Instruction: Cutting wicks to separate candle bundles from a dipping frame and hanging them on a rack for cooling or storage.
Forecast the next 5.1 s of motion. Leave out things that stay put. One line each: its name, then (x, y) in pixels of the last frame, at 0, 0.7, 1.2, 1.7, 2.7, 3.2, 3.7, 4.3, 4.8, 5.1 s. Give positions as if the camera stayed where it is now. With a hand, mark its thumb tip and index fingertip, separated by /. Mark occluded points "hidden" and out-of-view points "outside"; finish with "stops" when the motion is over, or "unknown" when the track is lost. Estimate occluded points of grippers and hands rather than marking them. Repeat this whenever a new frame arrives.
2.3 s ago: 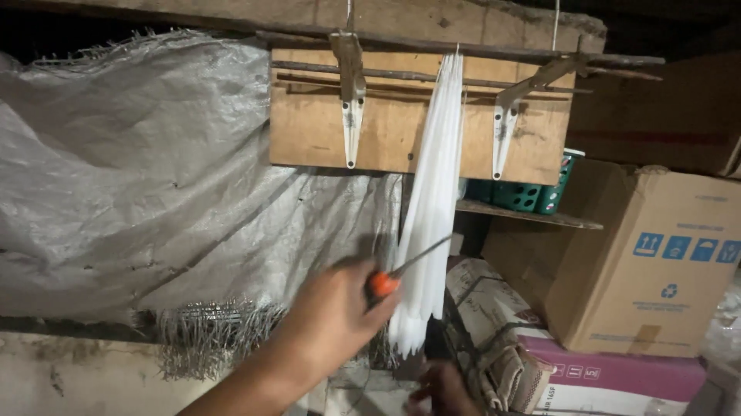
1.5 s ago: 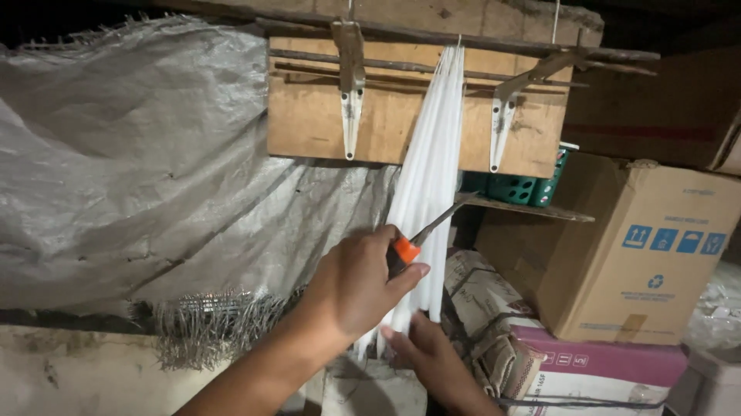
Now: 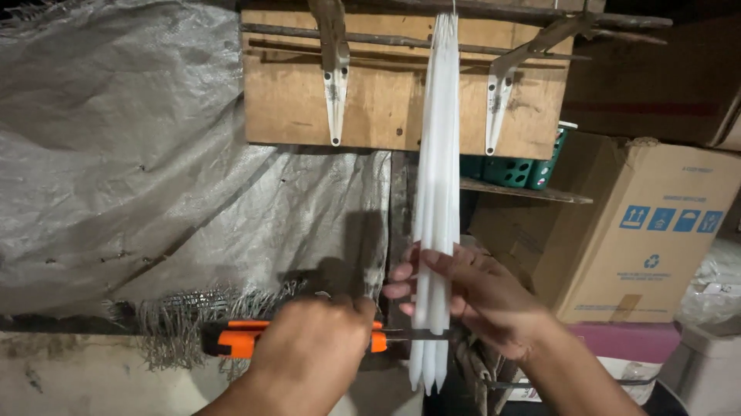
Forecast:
orange and black utility knife: (336, 337) (348, 336) (310, 369) (364, 275) (336, 352) (335, 339) (427, 239) (413, 241) (397, 256) (421, 270)
bunched white candles on a stick: (438, 202) (434, 195) (425, 181) (425, 181) (427, 183) (430, 174) (430, 168) (432, 174) (438, 192) (452, 190)
left hand: (338, 332)/(352, 328) (357, 332)/(362, 326) (325, 380)/(317, 367) (393, 285)/(364, 280) (358, 368)/(348, 353) (337, 340)/(343, 339) (448, 248)/(416, 246) (426, 254)/(408, 247) (428, 281)/(406, 234) (445, 300)/(427, 246)
right hand: (429, 252)/(398, 262) (425, 356)/(419, 383) (415, 376)/(407, 383) unknown

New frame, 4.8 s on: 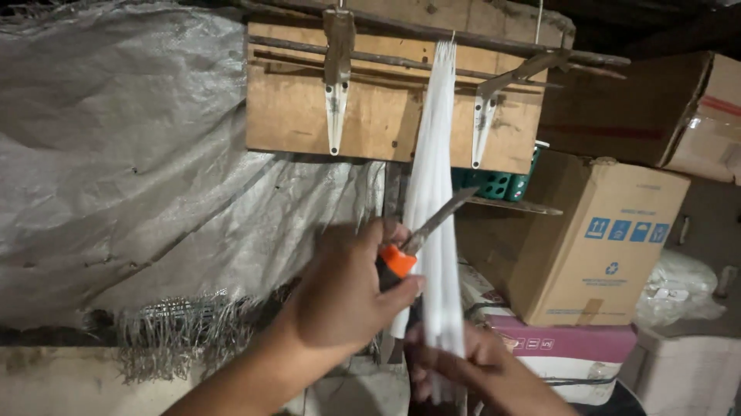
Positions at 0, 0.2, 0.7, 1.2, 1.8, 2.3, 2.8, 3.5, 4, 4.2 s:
orange and black utility knife: (398, 259) (416, 272) (384, 336) (344, 346) (362, 339) (323, 332) (313, 388) (322, 399) (319, 348) (332, 338)
bunched white candles on a stick: (433, 202) (442, 200) (422, 202) (427, 203) (424, 197) (422, 189) (422, 189) (412, 176) (426, 183) (429, 188)
left hand: (425, 281)/(406, 239) (438, 298)/(421, 250) (401, 351)/(392, 335) (352, 335)/(362, 334) (372, 336)/(385, 311) (339, 332)/(350, 322) (318, 400)/(305, 389) outside/(310, 402) (343, 362)/(336, 341) (340, 341)/(346, 332)
right hand: (425, 350)/(412, 356) (452, 310)/(444, 283) (432, 250)/(407, 253) (438, 258)/(413, 275) (427, 354)/(420, 376) unknown

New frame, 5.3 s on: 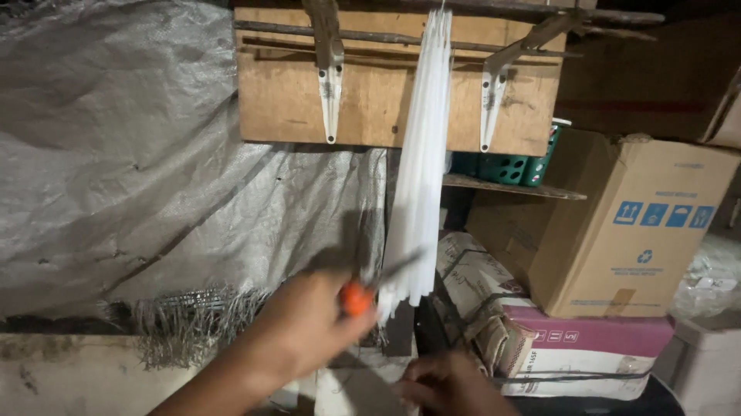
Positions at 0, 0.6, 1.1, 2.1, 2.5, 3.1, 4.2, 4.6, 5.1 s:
orange and black utility knife: (357, 299) (394, 232) (352, 256) (379, 293) (327, 351) (314, 341) (301, 373) (286, 363) (376, 265)
bunched white candles on a stick: (423, 168) (428, 170) (395, 186) (416, 190) (427, 188) (422, 188) (419, 168) stops
left hand: (377, 316)/(362, 318) (411, 241)/(389, 245) (380, 273)/(354, 242) (410, 312)/(385, 309) (349, 351)/(349, 347) (328, 330)/(342, 326) (311, 373)/(313, 358) (298, 363)/(288, 361) (400, 276)/(396, 278)
right hand: (399, 392)/(401, 398) (392, 319)/(396, 317) (394, 329)/(355, 313) (412, 251)/(393, 252) (416, 251)/(400, 262) (433, 285)/(388, 299) (425, 343)/(414, 353) (429, 335)/(418, 337) (411, 271)/(423, 284)

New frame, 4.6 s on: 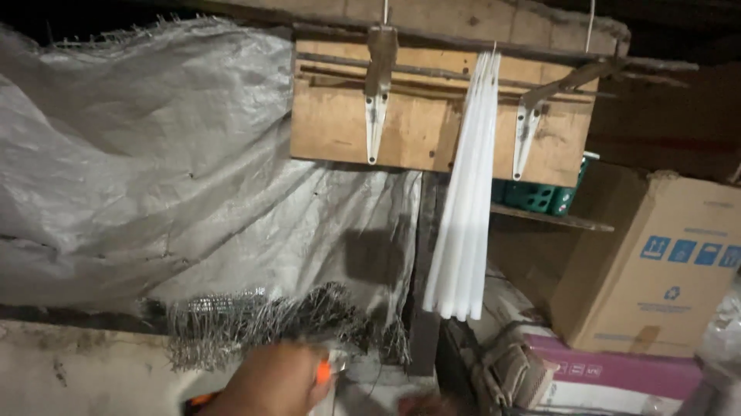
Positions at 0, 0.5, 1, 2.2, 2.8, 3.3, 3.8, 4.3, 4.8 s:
orange and black utility knife: (318, 372) (411, 283) (361, 353) (454, 91) (423, 32) (420, 42) outside hidden hidden
bunched white candles on a stick: (468, 191) (464, 192) (469, 197) (455, 196) (448, 197) (625, 249) outside hidden hidden
left hand: (330, 373)/(320, 371) (434, 294)/(429, 296) (379, 363)/(383, 369) (447, 115)/(442, 118) (444, 32)/(448, 15) (434, 27)/(437, 33) outside unknown
right hand: (462, 353)/(451, 354) (445, 290)/(455, 303) (452, 304)/(440, 310) (516, 196)/(513, 187) (486, 58)/(491, 45) outside unknown

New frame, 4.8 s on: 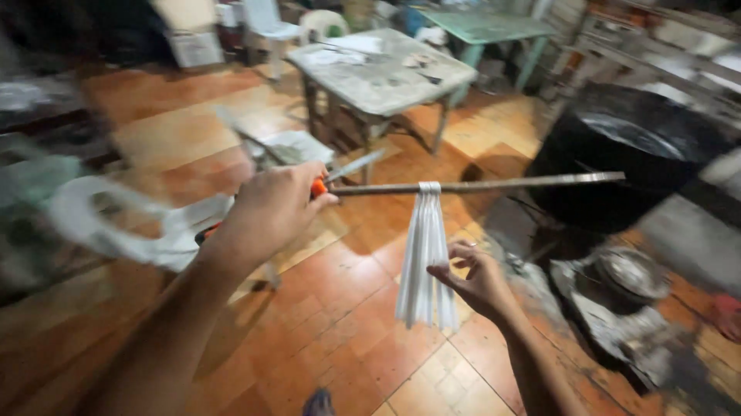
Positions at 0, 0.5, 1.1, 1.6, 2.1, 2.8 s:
orange and black utility knife: (316, 188) (392, 12) outside outside outside outside
bunched white candles on a stick: (426, 257) (445, 108) (488, 24) (515, 1) outside outside
left hand: (326, 199)/(318, 194) (401, 29)/(396, 28) outside outside outside outside
right hand: (426, 266)/(430, 259) (430, 156)/(421, 148) (470, 72)/(468, 66) (495, 48)/(495, 43) (527, 6)/(532, 7) outside

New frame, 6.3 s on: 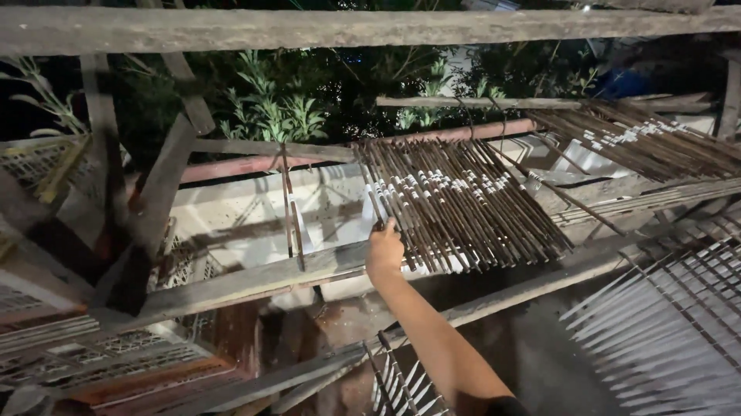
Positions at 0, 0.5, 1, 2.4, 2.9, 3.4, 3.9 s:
stick with a row of spaced white candles: (386, 391) (386, 391) (386, 391) outside outside outside hidden
right hand: (382, 248)/(382, 233) (384, 285)/(381, 270) outside outside outside unknown

